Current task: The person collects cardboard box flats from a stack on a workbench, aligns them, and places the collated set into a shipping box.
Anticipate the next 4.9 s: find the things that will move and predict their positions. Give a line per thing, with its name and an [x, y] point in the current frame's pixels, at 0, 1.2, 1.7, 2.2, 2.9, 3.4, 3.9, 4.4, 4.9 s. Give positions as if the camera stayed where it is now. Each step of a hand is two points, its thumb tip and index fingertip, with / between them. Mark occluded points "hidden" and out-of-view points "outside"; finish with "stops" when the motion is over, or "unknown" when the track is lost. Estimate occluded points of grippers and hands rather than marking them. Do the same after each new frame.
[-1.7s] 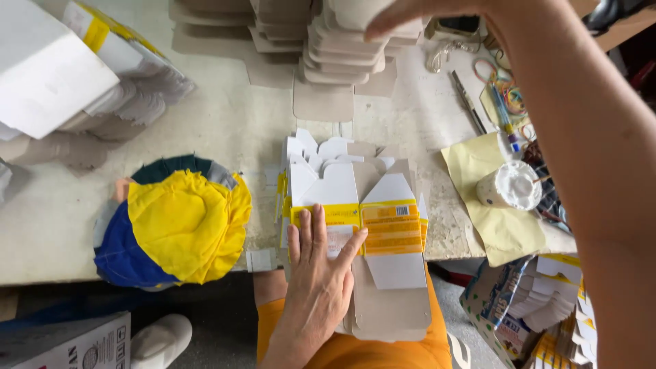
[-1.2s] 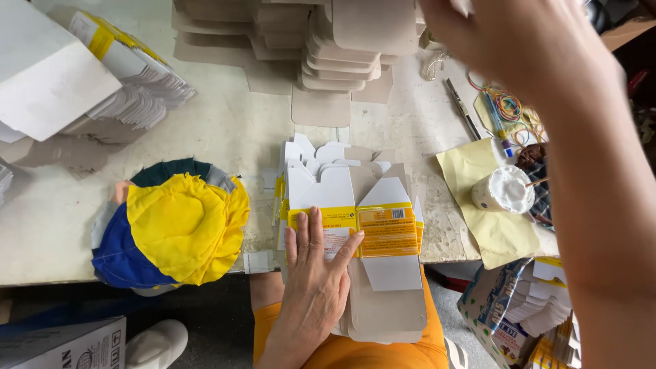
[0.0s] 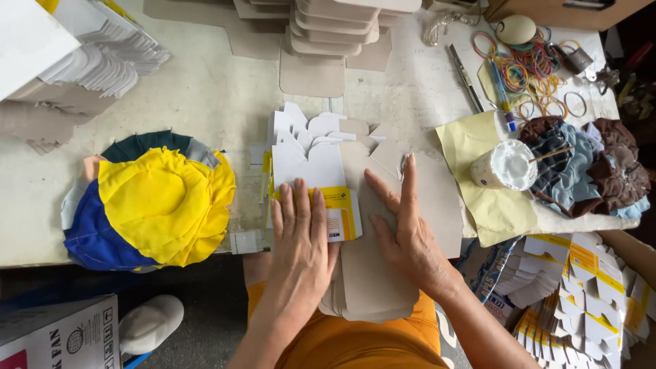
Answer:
cardboard box flat: hidden hidden hidden hidden hidden hidden outside [344, 225] [353, 216]
left hand: [338, 240]/[313, 191] [341, 242]/[317, 194] [341, 240]/[317, 192] [341, 238]/[316, 192] [341, 247]/[344, 198] [342, 245]/[350, 210] [339, 249]/[348, 213] [340, 266]/[336, 262] [294, 251]/[284, 209]
right hand: [373, 222]/[410, 160] [377, 208]/[358, 188] [389, 233]/[360, 209] [469, 242]/[470, 207] [370, 210]/[369, 153] unknown

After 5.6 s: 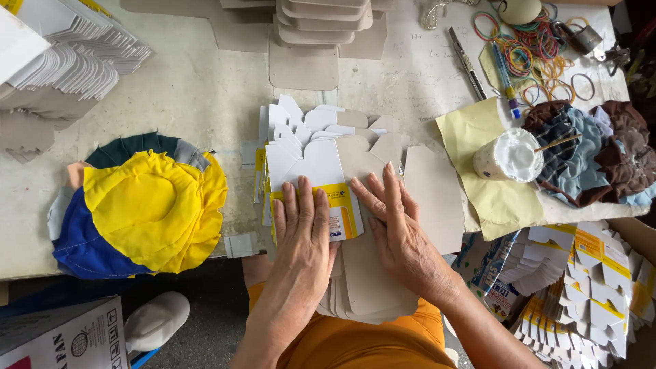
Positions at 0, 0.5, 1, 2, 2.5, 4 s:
cardboard box flat: [354, 213] [361, 225] [367, 232] [362, 229] [365, 230] [348, 212]
left hand: [337, 242]/[318, 191] [332, 255]/[320, 207] [348, 262]/[331, 212] [353, 263]/[329, 209] [351, 262]/[329, 209] [340, 241]/[347, 203]
right hand: [376, 218]/[387, 166] [519, 197]/[506, 164] [457, 213]/[452, 207] [393, 233]/[365, 217] [400, 253]/[368, 232] outside

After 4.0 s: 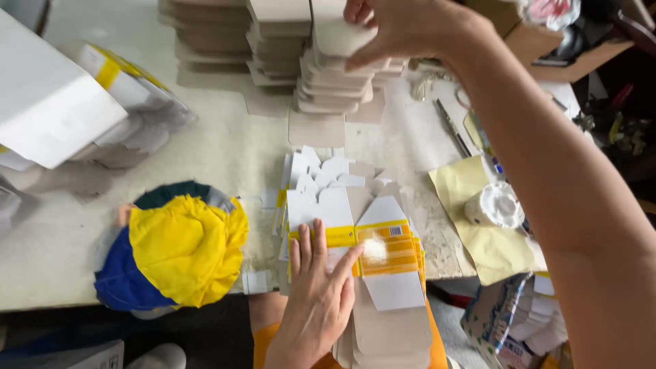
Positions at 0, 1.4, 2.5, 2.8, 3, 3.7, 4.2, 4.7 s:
cardboard box flat: [336, 21] [350, 245] [381, 264] [385, 269] [378, 269] stops
left hand: [350, 278]/[357, 243] [283, 289]/[291, 275] [355, 294]/[347, 249] [362, 296]/[349, 250] [363, 298]/[346, 253] stops
right hand: [354, 61]/[361, 15] [369, 271]/[381, 222] [535, 220]/[521, 200] [555, 226]/[529, 206] [477, 239]/[473, 204] [399, 271]/[383, 264] [392, 265]/[377, 255] [494, 269]/[533, 216]

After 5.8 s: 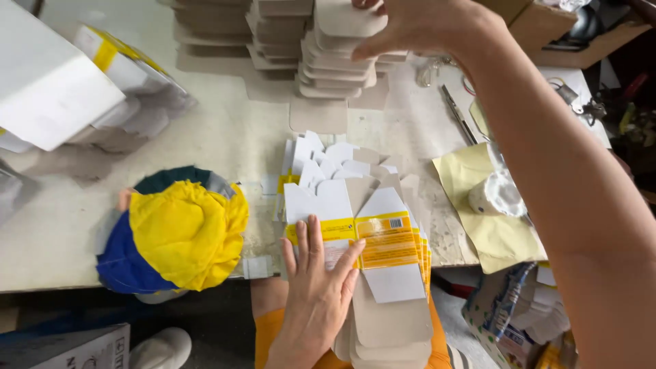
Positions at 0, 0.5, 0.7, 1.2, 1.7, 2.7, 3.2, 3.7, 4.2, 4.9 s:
yellow and blue cloth pad: [172, 234] [172, 234] [172, 234] [172, 234] [172, 234] [172, 234] [288, 190] [312, 276] [309, 295] [158, 226]
stack of folded yellow and white cartons: [336, 164] [336, 164] [336, 164] [336, 164] [336, 164] [336, 164] [336, 164] [336, 164] [336, 164] [339, 229]
cardboard box flat: [343, 15] [335, 170] [332, 231] [336, 240] [418, 125] hidden hidden hidden hidden [372, 43]
left hand: [356, 272]/[358, 238] [355, 271]/[356, 240] [348, 283]/[349, 265] [342, 290]/[343, 280] [348, 270]/[349, 239] [329, 263]/[327, 228] [279, 233]/[289, 189] [354, 295]/[355, 259] [340, 318]/[351, 284] [286, 202]/[252, 175]

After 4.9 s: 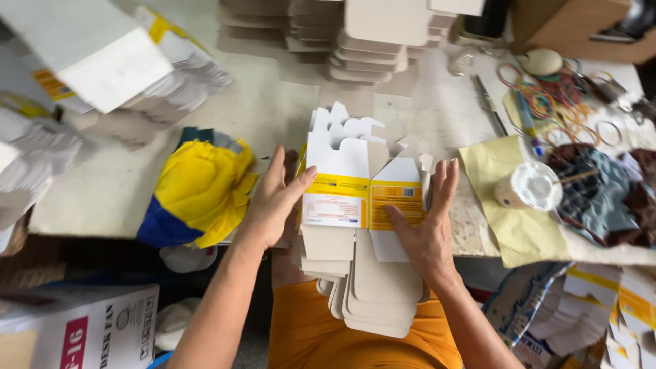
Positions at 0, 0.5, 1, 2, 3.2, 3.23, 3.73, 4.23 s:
stack of folded yellow and white cartons: [365, 210] [384, 199] [389, 176] [383, 142] [378, 207] stops
left hand: [314, 171]/[287, 149] [341, 212]/[319, 166] [359, 226]/[288, 131] [363, 197]/[313, 100] [372, 229]/[393, 199] [373, 229]/[393, 200] [369, 228]/[386, 200] [375, 281]/[391, 254]
right hand: [388, 208]/[455, 161] [417, 209]/[499, 154] [426, 213]/[496, 137] [407, 177]/[414, 50] [452, 213]/[519, 169] [455, 212]/[523, 168] [396, 189]/[431, 136] [390, 186]/[419, 132]

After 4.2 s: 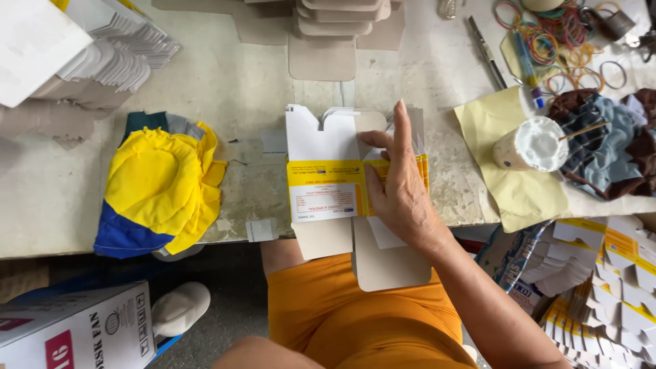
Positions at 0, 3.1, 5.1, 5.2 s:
right hand: [375, 171]/[405, 109] [381, 179]/[401, 114] [376, 175]/[416, 112] [377, 176]/[418, 114]

